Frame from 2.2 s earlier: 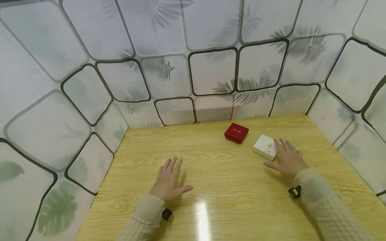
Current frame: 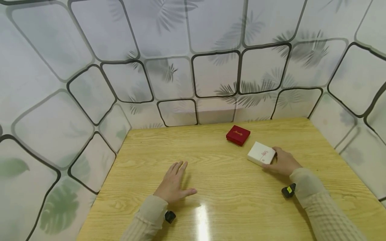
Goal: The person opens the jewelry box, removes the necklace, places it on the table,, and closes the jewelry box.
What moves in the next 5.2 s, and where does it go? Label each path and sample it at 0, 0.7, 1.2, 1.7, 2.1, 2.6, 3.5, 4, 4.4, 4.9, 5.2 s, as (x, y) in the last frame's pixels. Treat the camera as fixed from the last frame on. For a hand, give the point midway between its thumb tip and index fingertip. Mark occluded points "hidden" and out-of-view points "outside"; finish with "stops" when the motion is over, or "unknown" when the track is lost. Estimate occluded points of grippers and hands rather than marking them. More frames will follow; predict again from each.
white jewelry box lid with pink flower print: (261, 153) (253, 156) (248, 159) (240, 165) (233, 168) (225, 173) (219, 178) stops
white jewelry box base: (261, 158) (253, 162) (247, 165) (239, 170) (232, 174) (225, 178) (219, 183) stops
left hand: (191, 175) (192, 175) (194, 174) (201, 174) (205, 174) (209, 175) (211, 179) stops
right hand: (267, 157) (258, 160) (253, 162) (246, 167) (239, 170) (231, 173) (225, 178) (223, 179) stops

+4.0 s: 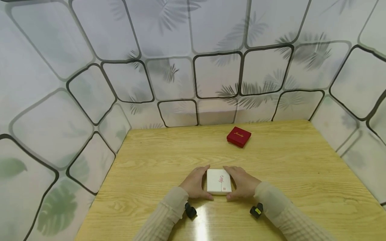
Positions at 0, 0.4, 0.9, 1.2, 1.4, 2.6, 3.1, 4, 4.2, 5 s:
white jewelry box lid with pink flower print: (219, 180) (219, 180) (218, 179) (219, 179) (219, 179) (218, 177) (218, 177) (216, 176) (216, 174) (208, 169)

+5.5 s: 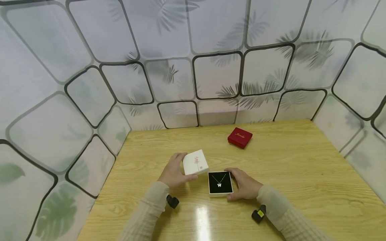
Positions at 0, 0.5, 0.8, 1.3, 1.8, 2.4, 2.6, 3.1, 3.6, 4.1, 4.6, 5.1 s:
white jewelry box lid with pink flower print: (195, 163) (182, 162) (175, 161) (169, 159) (165, 160) stops
left hand: (192, 164) (179, 161) (172, 161) (165, 159) (161, 159) (161, 161) (165, 159) (190, 165) (197, 169) (209, 174) (215, 181) (215, 182)

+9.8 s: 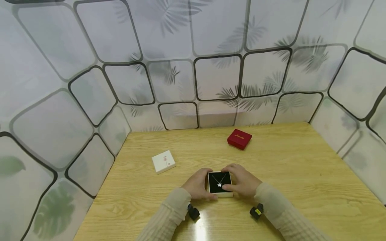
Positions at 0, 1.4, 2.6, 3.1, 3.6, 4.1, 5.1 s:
silver necklace with butterfly pendant: (220, 184) (220, 186) (219, 178) (220, 176) (220, 176) (221, 179) (221, 181)
right hand: (221, 178) (220, 186) (220, 181) (221, 178) (222, 177) (222, 168) (224, 170)

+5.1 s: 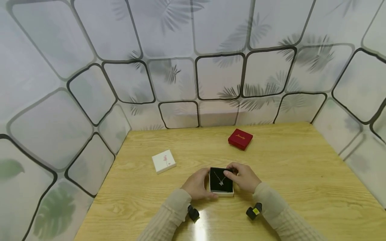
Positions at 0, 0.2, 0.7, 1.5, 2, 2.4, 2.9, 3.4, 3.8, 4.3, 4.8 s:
black foam necklace insert: (221, 179) (222, 179) (222, 176) (222, 173) (221, 172) stops
silver necklace with butterfly pendant: (221, 182) (222, 182) (222, 178) (222, 177) (220, 175) (221, 175) (219, 175) (220, 174) (219, 173) stops
left hand: (217, 182) (217, 183) (215, 177) (218, 172) stops
right hand: (224, 171) (225, 171) (226, 167) (226, 166) (228, 162) (234, 164) (233, 165) (231, 158) (221, 175) (220, 173) (221, 172)

